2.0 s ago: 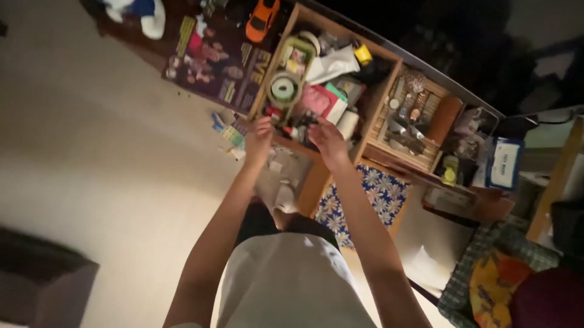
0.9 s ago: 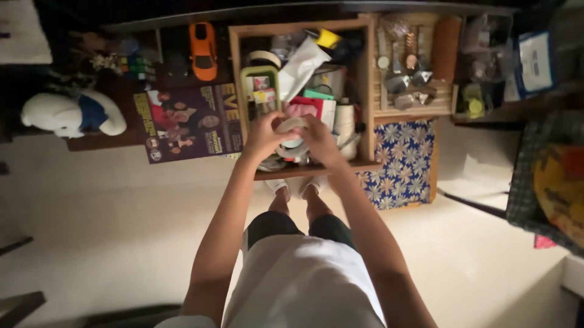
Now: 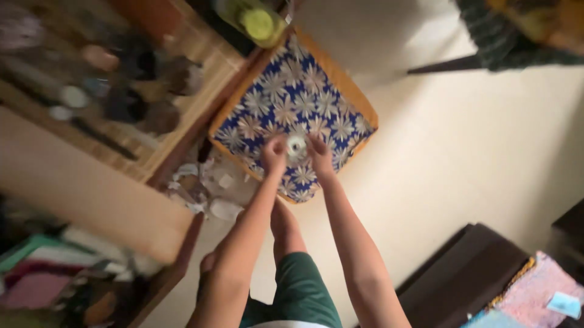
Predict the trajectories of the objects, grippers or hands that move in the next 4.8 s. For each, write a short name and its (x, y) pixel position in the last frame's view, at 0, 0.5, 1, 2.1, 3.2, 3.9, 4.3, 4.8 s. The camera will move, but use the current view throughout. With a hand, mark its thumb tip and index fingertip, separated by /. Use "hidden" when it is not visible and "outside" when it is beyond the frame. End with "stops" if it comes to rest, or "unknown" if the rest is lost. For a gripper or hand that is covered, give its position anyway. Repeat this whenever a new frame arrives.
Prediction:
nested tape rolls: (296, 146) (288, 127) hidden (287, 126) stops
small dark pouch with brown patch: (99, 308) (99, 308) (99, 308) (84, 311) (195, 200) (284, 9) outside outside
left hand: (287, 145)/(282, 136) (279, 142)/(270, 127) (120, 254)/(103, 220) outside (141, 263)/(116, 241) (255, 102)/(241, 63) (264, 91)/(245, 45) (94, 264)/(79, 245)
right hand: (307, 146)/(307, 134) (296, 146)/(301, 122) (129, 199)/(104, 180) (99, 305)/(95, 293) (198, 215)/(200, 199) (297, 15)/(306, 9) (266, 5)/outside (123, 210)/(105, 191)

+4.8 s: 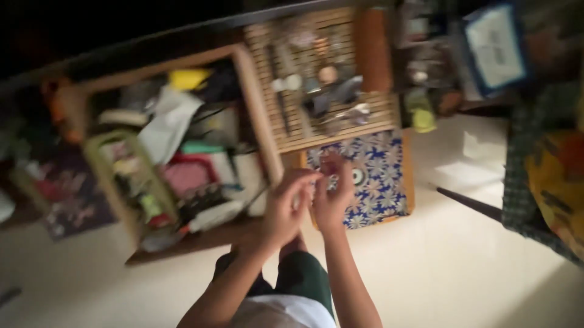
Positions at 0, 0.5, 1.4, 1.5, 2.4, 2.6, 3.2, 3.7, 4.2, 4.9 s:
white glue bottle with orange cap: (216, 216) (219, 214) (371, 199) (367, 181) (345, 161) (349, 156) (360, 140) stops
cone of white thread: (250, 182) (250, 182) (250, 182) (250, 182) (250, 182) (250, 182) (250, 182) (250, 182) (251, 170) (280, 215)
black and white marker with pen: hidden hidden hidden hidden hidden hidden hidden (225, 198) (219, 179) (229, 181)
left hand: (315, 188)/(323, 175) (175, 213)/(175, 205) (361, 226)/(372, 195) (369, 230)/(371, 194) (356, 213)/(359, 189) (363, 239)/(374, 216) (240, 189)/(234, 188) (211, 181)/(227, 181) (227, 190)/(211, 160) (238, 183)/(235, 166)
right hand: (325, 168)/(332, 154) (214, 223)/(203, 203) (363, 202)/(377, 189) (366, 183)/(376, 173) (351, 162)/(353, 150) (352, 157)/(361, 147) (266, 183)/(263, 165) (258, 197)/(264, 181) (246, 180)/(259, 154) (261, 209)/(282, 168)

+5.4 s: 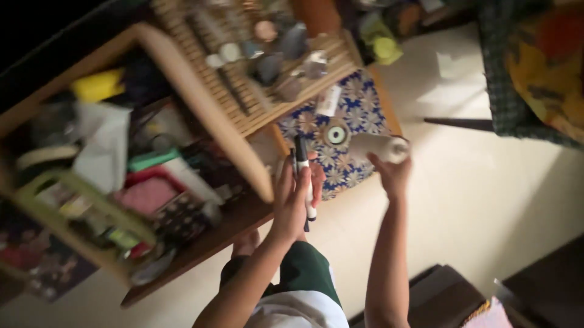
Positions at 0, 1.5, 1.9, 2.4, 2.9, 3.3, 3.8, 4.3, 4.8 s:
cone of white thread: (377, 149) (324, 103) stops
black and white marker with pen: (305, 178) (315, 163) (311, 171) (156, 216) (89, 284) (97, 267) (90, 264) (58, 284) (86, 304)
small green basket of stationery: (91, 219) (91, 219) (91, 219) (91, 219) (91, 219) (91, 219) (97, 222) (92, 227) (159, 185)
larger green perforated basket: hidden hidden hidden hidden hidden hidden (112, 214) (116, 211) (177, 172)
round white folding fan with print: (152, 269) (152, 269) (152, 269) (152, 269) (152, 269) (152, 269) (152, 269) (77, 293) (84, 258)
small blue and white box: (204, 203) (204, 203) (204, 203) (214, 200) (223, 197) (169, 217) (143, 211) (165, 218) (220, 186)
left hand: (308, 169)/(315, 156) (319, 156)/(319, 153) (314, 176)/(317, 175) (147, 212)/(167, 205) (99, 271)/(102, 266) (101, 263)/(98, 261) (96, 264)/(89, 258) (76, 282)/(71, 254) (97, 296)/(88, 298)
right hand: (368, 155)/(388, 139) (327, 137)/(353, 114) (310, 158)/(320, 139) (212, 220)/(206, 206) (226, 203)/(221, 187) (156, 207)/(152, 201) (125, 218)/(131, 203) (136, 224)/(148, 218) (192, 188)/(204, 185)

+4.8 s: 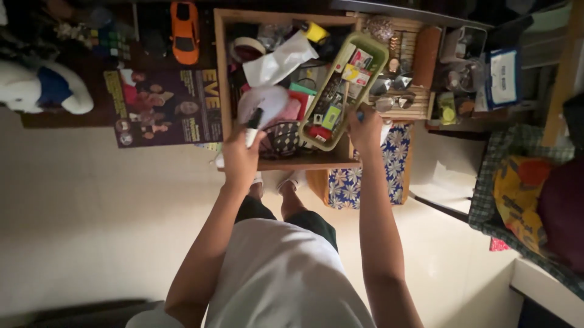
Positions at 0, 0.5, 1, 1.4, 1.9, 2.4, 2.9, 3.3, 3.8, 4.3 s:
black and white marker with pen: (251, 133) (127, 164) (184, 152) (185, 141) (285, 131) (358, 157) (387, 189) (368, 191) (366, 172) (364, 151)
small green basket of stationery: (345, 91) (301, 98) (264, 112) (271, 114) (323, 125) (396, 164) (416, 199) (384, 200) (378, 181) (386, 176)
larger green perforated basket: (345, 94) (303, 100) (270, 114) (276, 117) (323, 126) (391, 164) (410, 199) (381, 200) (377, 181) (381, 176)
round white folding fan with print: (262, 108) (168, 100) (188, 107) (179, 105) (182, 99) (182, 99) (182, 99) (182, 99) hidden hidden
small blue and white box: (360, 117) (327, 115) (294, 126) (299, 131) (349, 147) (407, 188) (409, 219) (373, 215) (365, 194) hidden
left hand: (263, 132)/(252, 131) (128, 143)/(134, 154) (178, 141)/(176, 136) (195, 131)/(190, 133) (307, 144)/(303, 129) (372, 174)/(369, 164) (392, 200)/(386, 190) (365, 195)/(370, 185) (365, 175)/(366, 170) (371, 155)/(366, 158)
right hand: (350, 107)/(349, 112) (313, 110)/(316, 112) (280, 121)/(284, 122) (286, 124)/(289, 127) (335, 139)/(333, 140) (398, 176)/(395, 176) (409, 211)/(403, 212) (378, 207)/(374, 209) (370, 188)/(367, 190) (382, 176)/(385, 179)

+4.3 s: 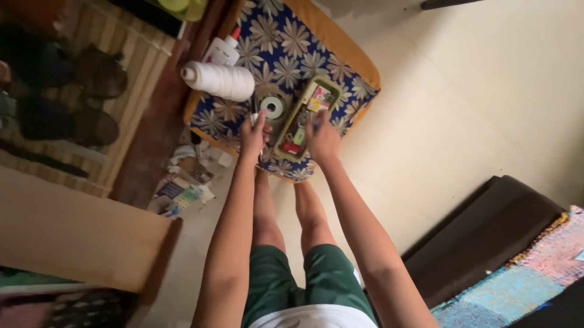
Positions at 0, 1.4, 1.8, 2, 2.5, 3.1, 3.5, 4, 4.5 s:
black and white marker with pen: (255, 118) (286, 134) (284, 134) (285, 131) (288, 136) (260, 108) (253, 105) (255, 110) (253, 115)
small green basket of stationery: (308, 118) (321, 124) (322, 127) (324, 125) (358, 145) (342, 128) (327, 128) (312, 117) (312, 117)
larger green perforated basket: (307, 120) (311, 123) (310, 125) (309, 126) (317, 120) (290, 97) (282, 98) (283, 105) (286, 107)
left hand: (265, 113)/(268, 117) (287, 140)/(281, 133) (285, 140)/(279, 135) (287, 139)/(282, 132) (298, 139)/(286, 130) (260, 114)/(256, 103) (255, 114)/(248, 102) (253, 118)/(246, 107) (263, 121)/(252, 109)
right hand: (307, 120)/(318, 114) (316, 135)/(324, 137) (316, 136)/(323, 138) (318, 135)/(323, 137) (348, 152)/(353, 147) (334, 137)/(340, 130) (327, 126)/(344, 118) (283, 126)/(296, 122) (290, 122)/(299, 123)

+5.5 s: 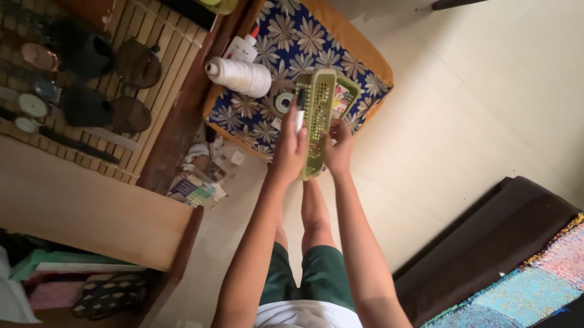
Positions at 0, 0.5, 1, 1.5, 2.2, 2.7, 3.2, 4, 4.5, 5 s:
nested tape rolls: (285, 102) (285, 102) (287, 96) (289, 86) (272, 42) (276, 48) stops
black and white marker with pen: (300, 118) (340, 115) (287, 75) stops
larger green perforated basket: (317, 123) (344, 114) (352, 109) (352, 99) (317, 80) (295, 79) stops
small blue and white box: (276, 123) (276, 123) hidden hidden hidden hidden (283, 138) (301, 132) (334, 146) (364, 131)
small yellow and white box: (338, 107) (338, 107) (338, 107) (338, 107) (338, 107) (338, 107) (337, 103) (339, 115) (339, 141) (364, 129)
left hand: (303, 127)/(291, 99) (340, 133)/(349, 104) (292, 115)/(298, 103) (300, 105)/(301, 88) (284, 56)/(277, 37) (259, 104)/(266, 91) (296, 135)/(273, 124) (307, 140)/(292, 119) (337, 154)/(334, 128) (327, 119)/(329, 111)
right hand: (324, 132)/(328, 125) (347, 135)/(355, 132) (354, 127)/(362, 123) (355, 118)/(363, 114) (325, 99)/(332, 95) (305, 102)/(314, 91) (338, 111)/(341, 92) (329, 120)/(337, 108) (334, 137)/(334, 138) (352, 133)/(356, 122)

